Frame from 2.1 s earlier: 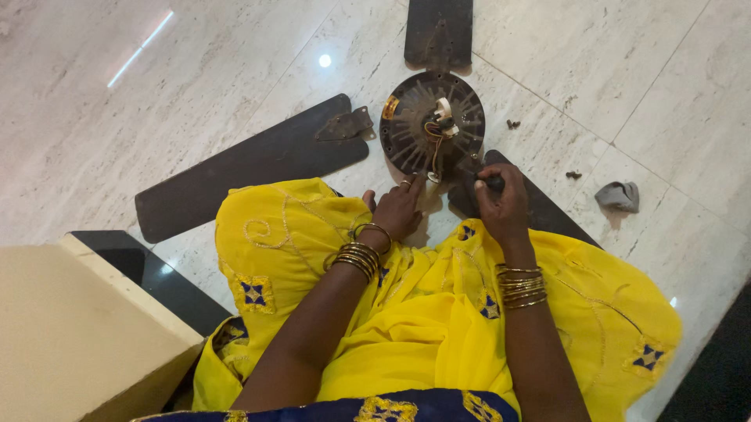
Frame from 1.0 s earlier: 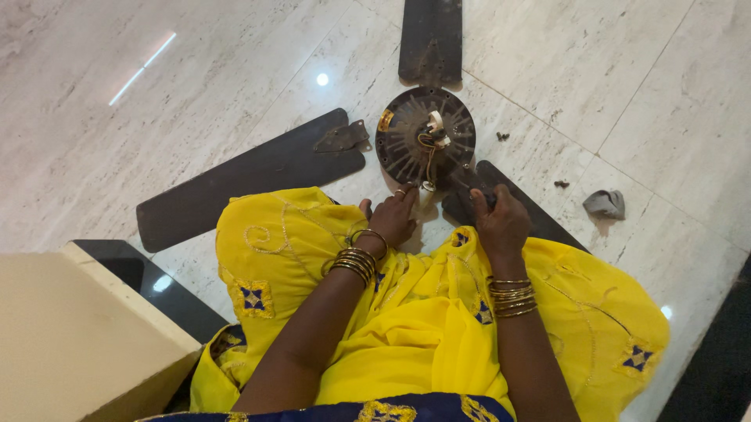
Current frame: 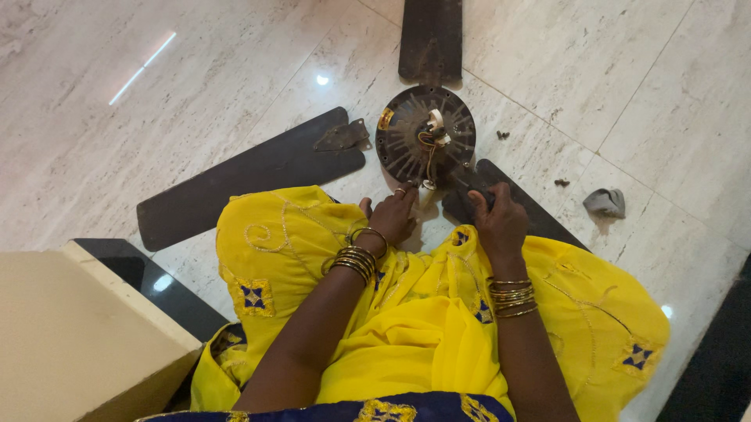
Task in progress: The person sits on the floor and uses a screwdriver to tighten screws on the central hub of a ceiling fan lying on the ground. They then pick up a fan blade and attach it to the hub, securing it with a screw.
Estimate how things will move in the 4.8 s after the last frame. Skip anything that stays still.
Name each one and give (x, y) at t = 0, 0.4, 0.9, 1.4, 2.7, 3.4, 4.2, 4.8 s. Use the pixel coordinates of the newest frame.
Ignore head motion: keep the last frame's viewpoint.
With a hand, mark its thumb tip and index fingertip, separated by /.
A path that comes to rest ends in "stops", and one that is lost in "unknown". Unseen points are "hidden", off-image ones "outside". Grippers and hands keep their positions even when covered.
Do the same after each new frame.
right hand: (472, 192)/(491, 191) (474, 197)/(484, 189) (474, 193)/(493, 194) (465, 198)/(479, 190) stops

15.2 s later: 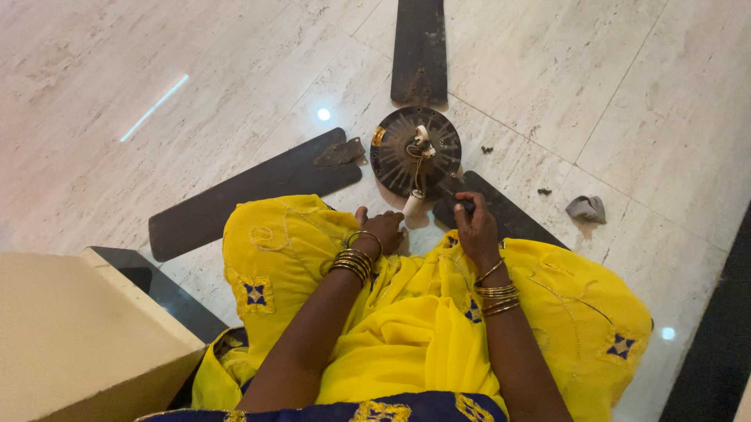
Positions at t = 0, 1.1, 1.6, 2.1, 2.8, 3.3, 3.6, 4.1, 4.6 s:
black-handled screwdriver: (464, 204) (459, 207) (457, 200) (461, 186) (456, 186) (471, 177) stops
left hand: (401, 233)/(401, 220) (401, 238)/(398, 225) (398, 239)/(395, 224) (403, 211)/(388, 197) (406, 191)/(387, 186) stops
right hand: (457, 205)/(461, 197) (454, 211)/(459, 201) (454, 206)/(461, 194) (464, 201)/(467, 198) (454, 191)/(469, 187) (478, 188)/(480, 175) (475, 189)/(477, 175) stops

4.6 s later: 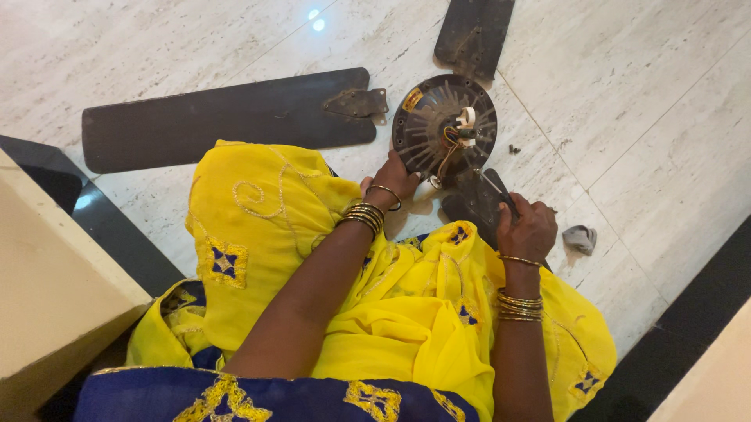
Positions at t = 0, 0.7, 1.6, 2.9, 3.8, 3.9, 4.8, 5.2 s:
black-handled screwdriver: (503, 196) (503, 195) (502, 194) (504, 191) (494, 199) (496, 199) (489, 199) (487, 199)
left hand: (418, 175)/(395, 157) (417, 175)/(395, 158) (417, 173)/(394, 155) (407, 177)/(401, 161) (393, 192)/(391, 178) stops
right hand: (503, 206)/(511, 195) (502, 204)/(511, 194) (501, 204)/(510, 192) (501, 188)/(516, 196) (487, 196)/(501, 200) (490, 195)/(503, 200) (487, 205)/(492, 193) (479, 201)/(492, 193)

